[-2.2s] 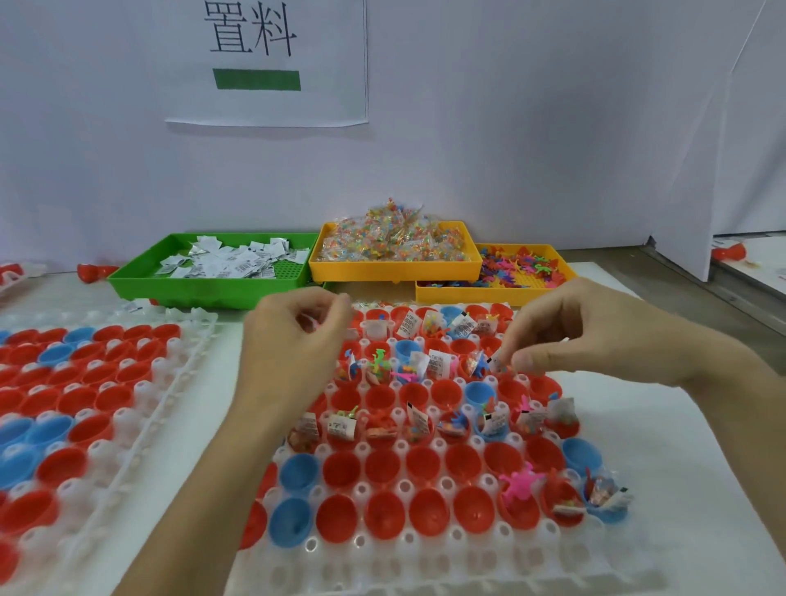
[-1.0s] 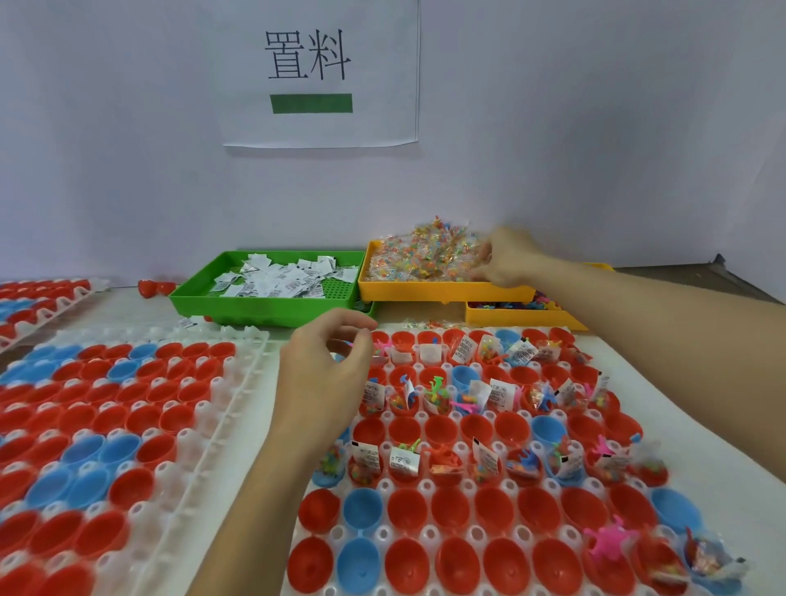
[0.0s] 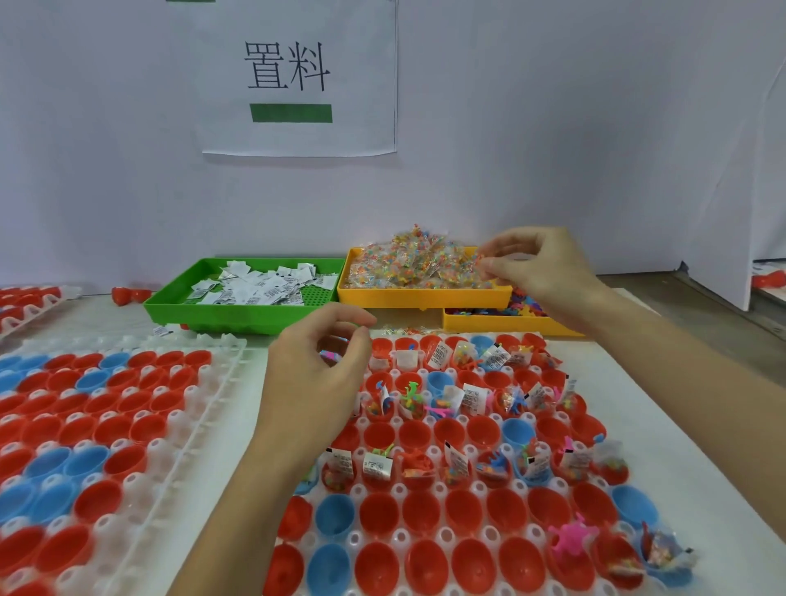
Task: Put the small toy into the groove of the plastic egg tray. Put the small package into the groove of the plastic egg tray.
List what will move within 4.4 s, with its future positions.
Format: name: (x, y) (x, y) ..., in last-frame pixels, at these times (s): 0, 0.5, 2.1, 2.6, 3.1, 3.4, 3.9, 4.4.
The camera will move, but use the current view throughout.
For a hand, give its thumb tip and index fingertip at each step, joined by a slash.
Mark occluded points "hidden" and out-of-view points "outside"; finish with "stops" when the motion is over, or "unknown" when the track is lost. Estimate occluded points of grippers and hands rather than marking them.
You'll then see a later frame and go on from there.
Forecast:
clear packet of colorful candy: (479, 270) (487, 387) hidden hidden (558, 551) stops
left hand: (363, 327)/(382, 324) (484, 374)/(502, 373) (461, 360)/(467, 352) (441, 348)/(450, 343) (292, 283)/(308, 277) (298, 290)/(292, 292) (327, 259)/(335, 259) (520, 381)/(503, 382)
right hand: (481, 262)/(479, 253) (496, 391)/(497, 375) unknown

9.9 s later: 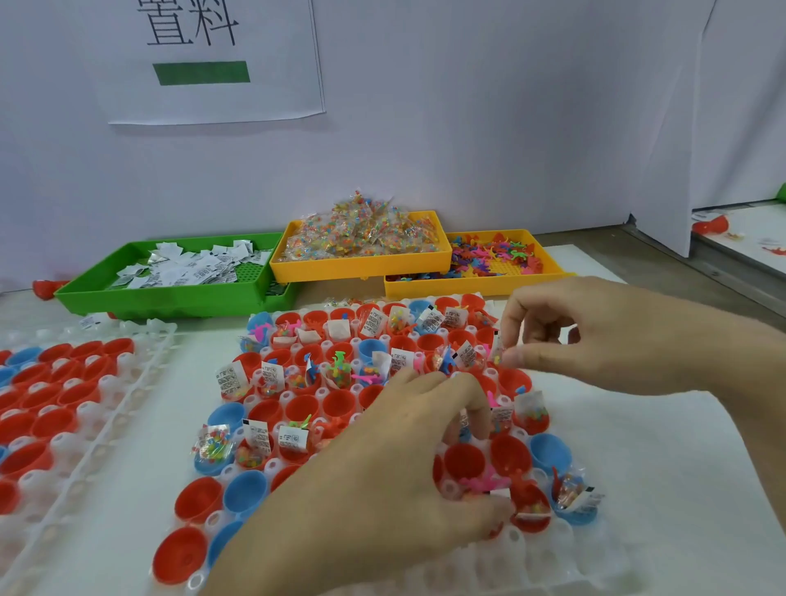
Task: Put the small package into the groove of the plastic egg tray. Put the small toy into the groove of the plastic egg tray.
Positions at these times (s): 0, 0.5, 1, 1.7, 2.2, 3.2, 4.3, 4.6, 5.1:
green toy lizard: hidden hidden hidden (515, 225) (446, 299) (396, 360) (427, 503) (421, 505) (421, 505)
right hand: (493, 358)/(501, 355) (559, 252)/(544, 244) (511, 262)/(514, 267) (522, 223)/(517, 219) (449, 292)/(431, 279) (393, 343)/(391, 345) (411, 453)/(401, 443) (411, 401)/(407, 409) (408, 235)/(399, 230)

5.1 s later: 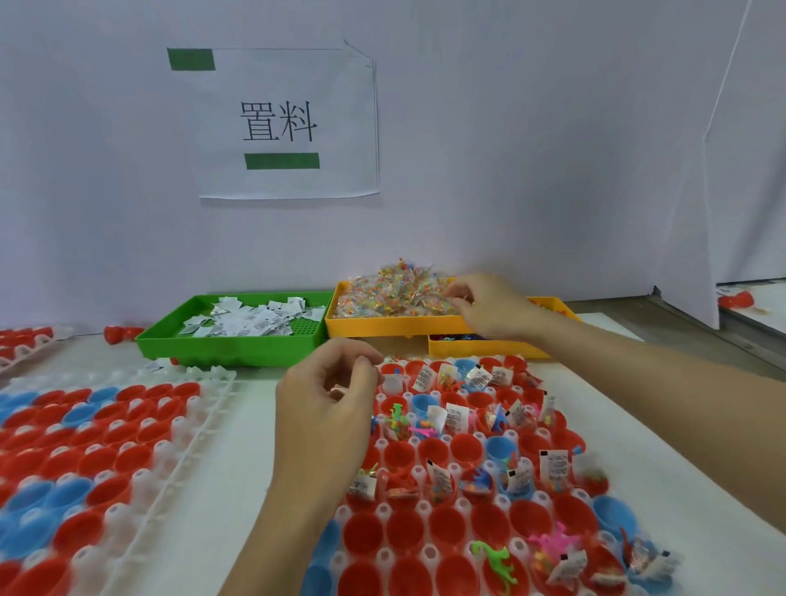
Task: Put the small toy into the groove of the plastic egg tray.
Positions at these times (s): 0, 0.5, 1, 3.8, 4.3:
clear packet of colorful candy: hidden (424, 288) (494, 363) (503, 567) (503, 567)
left hand: (361, 357)/(390, 361) (356, 359)/(384, 363) (405, 364)/(423, 370) (287, 279)/(302, 274) (275, 320)/(275, 319)
right hand: (453, 298)/(443, 294) (425, 279)/(427, 288) (494, 350)/(483, 342) (446, 467)/(442, 449) (475, 410)/(469, 415)

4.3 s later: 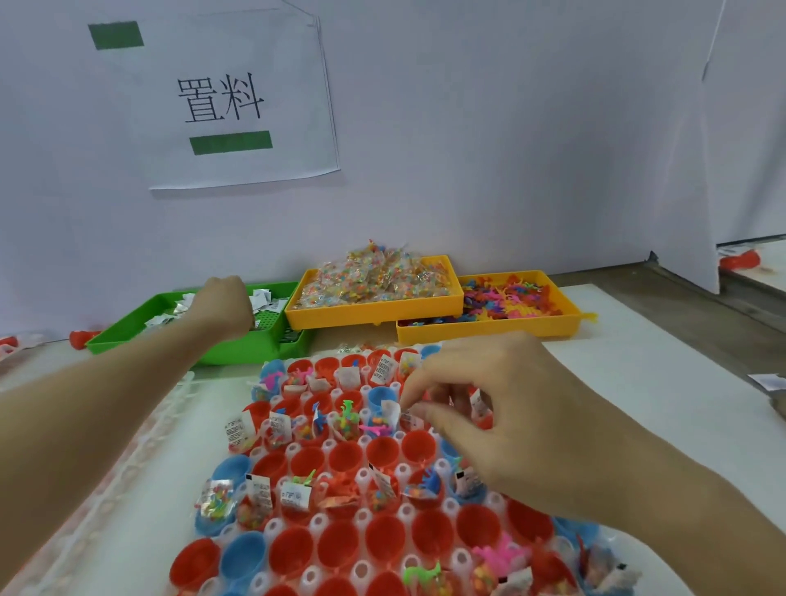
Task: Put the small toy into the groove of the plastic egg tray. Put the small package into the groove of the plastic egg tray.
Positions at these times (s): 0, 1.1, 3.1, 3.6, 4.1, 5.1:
small white printed sachet: hidden (291, 280) hidden hidden outside outside
left hand: (235, 315)/(237, 313) (274, 287)/(266, 284) unknown
right hand: (412, 409)/(404, 415) (428, 379)/(413, 390) unknown

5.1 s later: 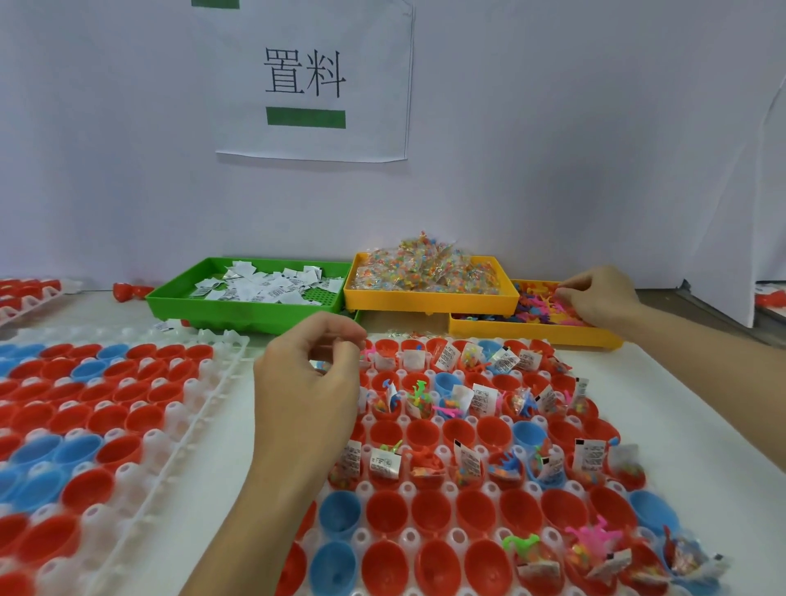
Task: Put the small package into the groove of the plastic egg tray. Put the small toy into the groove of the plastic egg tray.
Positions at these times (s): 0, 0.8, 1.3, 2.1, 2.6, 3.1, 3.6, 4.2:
small red-orange toy: hidden hidden (495, 328) (493, 484) (488, 524) (483, 565) stops
left hand: (343, 342)/(377, 339) (355, 345)/(390, 343) (425, 351)/(447, 351) (419, 353)/(432, 348) (460, 400)/(469, 418) (427, 370)/(444, 391) (377, 348)/(401, 354) (390, 347)/(414, 351)
right hand: (555, 288)/(555, 287) (572, 288)/(568, 293) (509, 329)/(500, 328) (486, 452)/(486, 461) unknown

